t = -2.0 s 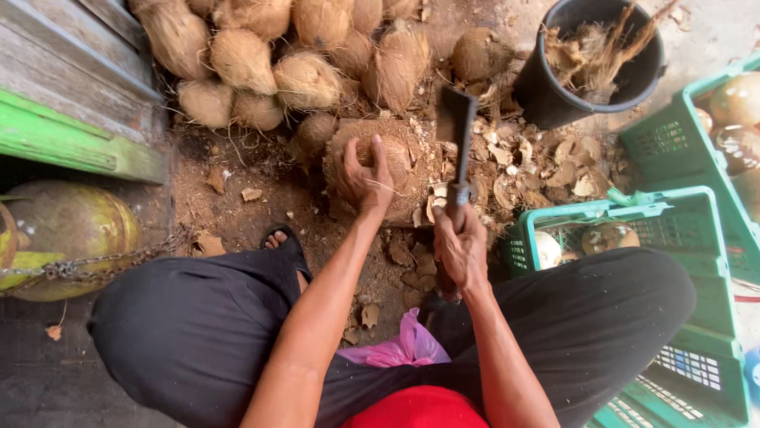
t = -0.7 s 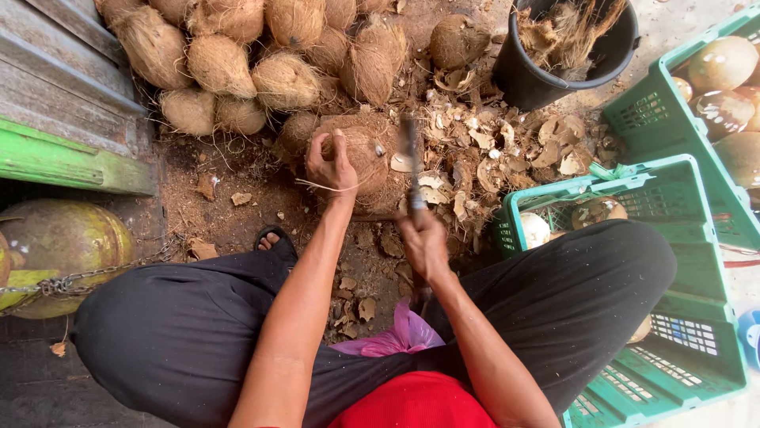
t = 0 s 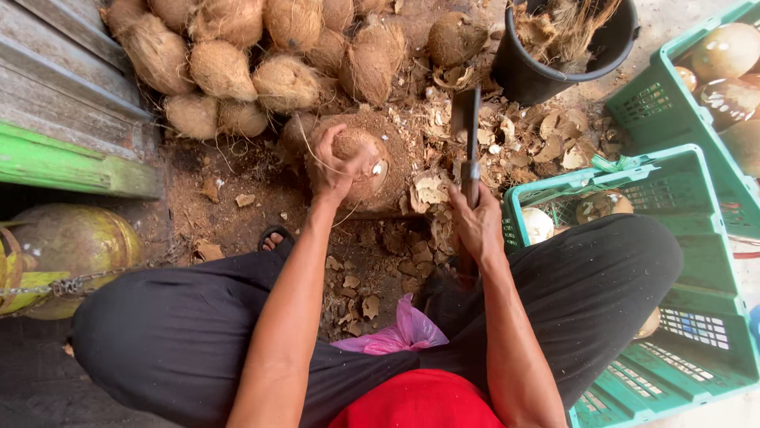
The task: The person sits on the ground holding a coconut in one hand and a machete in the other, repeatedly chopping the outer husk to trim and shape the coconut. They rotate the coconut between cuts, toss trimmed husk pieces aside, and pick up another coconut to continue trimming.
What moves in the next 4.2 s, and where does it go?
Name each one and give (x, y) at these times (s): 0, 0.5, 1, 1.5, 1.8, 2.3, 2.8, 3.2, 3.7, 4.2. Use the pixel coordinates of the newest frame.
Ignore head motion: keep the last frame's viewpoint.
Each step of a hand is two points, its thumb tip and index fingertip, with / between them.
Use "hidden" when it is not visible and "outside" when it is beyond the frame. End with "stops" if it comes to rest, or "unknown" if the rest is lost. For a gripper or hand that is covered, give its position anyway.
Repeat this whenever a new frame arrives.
brown coconut: (354, 162) (363, 156) (365, 153) (364, 157) (370, 153) (364, 157) (363, 157) (362, 156) (356, 160) (357, 152)
machete with wooden handle: (470, 169) (450, 179) (459, 178) (414, 184) (447, 167) (426, 186) (424, 185) (452, 169) (455, 175) (438, 172)
left hand: (364, 141)/(344, 129) (342, 121)/(352, 137) (347, 120)/(359, 138) (351, 125)/(353, 128) (360, 122)/(355, 120) (353, 127)/(351, 131) (351, 132)/(346, 135) (375, 138)/(346, 116) (343, 119)/(344, 129) (349, 118)/(349, 124)
right hand: (452, 188)/(456, 198) (425, 200)/(437, 226) (428, 194)/(434, 222) (415, 213)/(409, 222) (419, 188)/(428, 215) (406, 195)/(411, 222) (408, 200)/(419, 221) (427, 192)/(433, 194) (425, 198)/(427, 222) (413, 191)/(419, 203)

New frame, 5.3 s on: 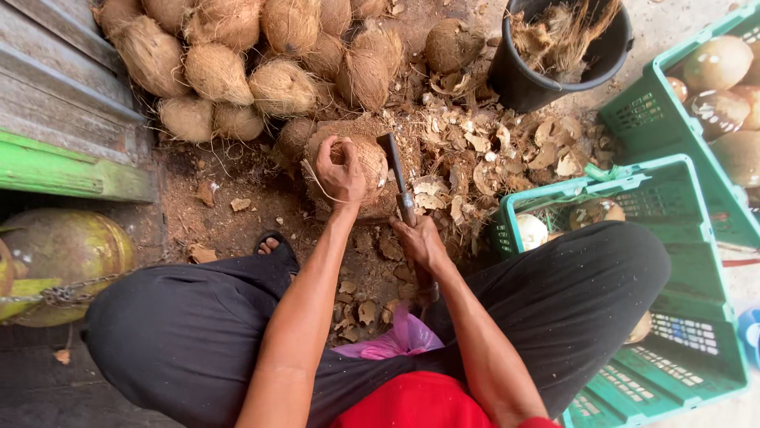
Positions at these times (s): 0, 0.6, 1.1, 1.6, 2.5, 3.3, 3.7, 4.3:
machete with wooden handle: (405, 199) (424, 193) (398, 192) (406, 195) (406, 198) (410, 193) (408, 193) (421, 189)
right hand: (388, 219)/(400, 237) (402, 207)/(413, 232) (385, 217)/(382, 230) (392, 212)/(399, 231) (397, 218)/(404, 231) (399, 215)/(409, 229) (395, 219)/(404, 236) (396, 205)/(408, 229)

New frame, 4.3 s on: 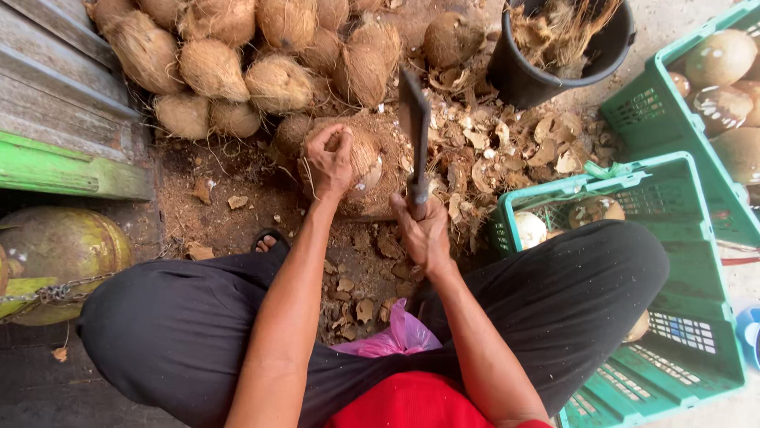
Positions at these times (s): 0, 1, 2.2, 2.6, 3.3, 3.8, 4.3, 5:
machete with wooden handle: (419, 187) (399, 201) (403, 191) (404, 192) (403, 193) (428, 177) (451, 179) (421, 182)
left hand: (346, 137)/(345, 132) (353, 141)/(326, 124) (347, 142)/(331, 131) (351, 143)/(332, 131) (351, 142)/(335, 132) (347, 130)/(335, 126) (346, 122)/(341, 121) (344, 128)/(338, 130)
right hand: (394, 202)/(406, 227) (386, 225)/(394, 237) (396, 217)/(402, 232) (395, 215)/(399, 230) (393, 217)/(406, 231) (412, 202)/(417, 207) (416, 198)/(417, 220) (396, 201)/(408, 222)

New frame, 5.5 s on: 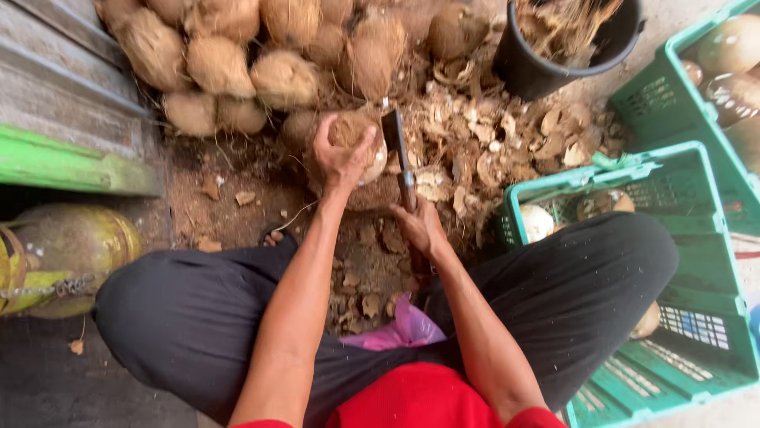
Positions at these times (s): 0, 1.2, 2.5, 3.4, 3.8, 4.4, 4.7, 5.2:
machete with wooden handle: (407, 178) (462, 156) (455, 173) (422, 175) (403, 181) (401, 183) (403, 185) (413, 180)
left hand: (372, 131)/(344, 118) (351, 126)/(344, 121) (356, 119)/(355, 128) (377, 127)/(345, 120) (354, 128)/(345, 121) (352, 134)/(345, 127) stops
right hand: (391, 208)/(401, 212) (440, 180)/(444, 197) (419, 190)/(424, 214) (405, 193)/(415, 210) (387, 201)/(398, 219) (392, 210)/(403, 223) (390, 207)/(405, 218) (394, 196)/(407, 218)

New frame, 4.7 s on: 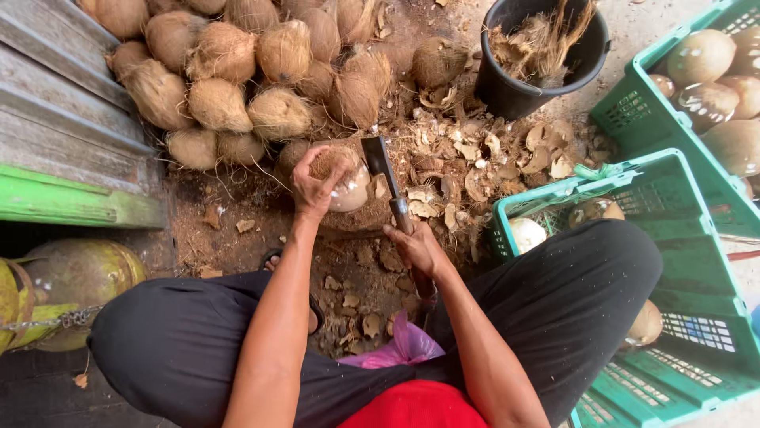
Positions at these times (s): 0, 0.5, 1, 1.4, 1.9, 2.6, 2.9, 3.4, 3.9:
brown coconut: (337, 178) (342, 181) (350, 185) (353, 185) (354, 183) (351, 183) (351, 187) (348, 179) (357, 181)
left hand: (344, 161)/(335, 148) (347, 164)/(330, 148) (353, 174)/(332, 159) (354, 172)/(334, 160) (360, 173)/(332, 163) (352, 174)/(329, 160) (354, 177)/(333, 164) (350, 170)/(326, 158) (366, 163)/(339, 161)
right hand: (387, 227)/(402, 236) (390, 216)/(405, 236) (392, 234)/(404, 252) (397, 224)/(402, 236) (394, 223)/(407, 240) (392, 235)/(403, 250) (404, 226)/(402, 235) (394, 233)/(405, 246) (401, 224)/(404, 240)

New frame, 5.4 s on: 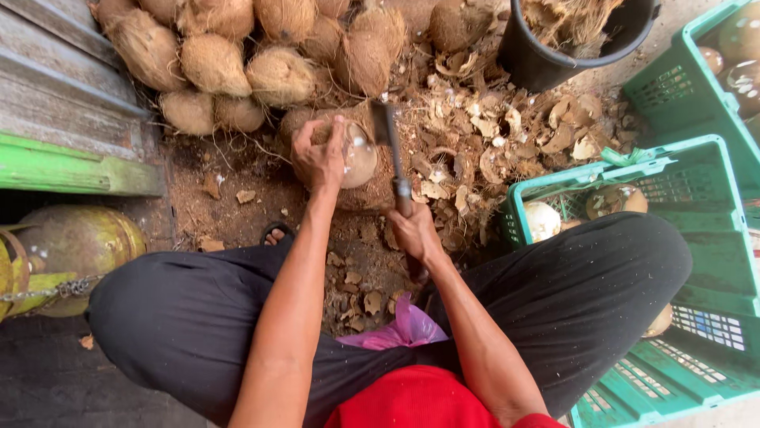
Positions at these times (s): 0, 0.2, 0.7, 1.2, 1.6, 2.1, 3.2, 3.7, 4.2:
brown coconut: (344, 153) (344, 156) (347, 151) (350, 156) (351, 157) (347, 159) (360, 156) stops
machete with wooden handle: (401, 187) (423, 177) (420, 177) (404, 188) (425, 172) (411, 186) (410, 183) (416, 181) (416, 178)
left hand: (335, 120)/(326, 127) (337, 124)/(329, 130) (339, 127)/(331, 133) (341, 126)/(328, 133) (343, 126)/(330, 132) (329, 128)/(324, 132) (354, 121)/(352, 128) (353, 122)/(352, 126) (348, 124)/(331, 122)
right hand: (383, 205)/(394, 222) (401, 199)/(409, 214) (394, 195)/(403, 220) (389, 207)/(389, 217) (404, 198)/(411, 213) (397, 211)/(405, 229) (398, 202)/(412, 222) (399, 199)/(415, 221) (401, 201)/(411, 208)

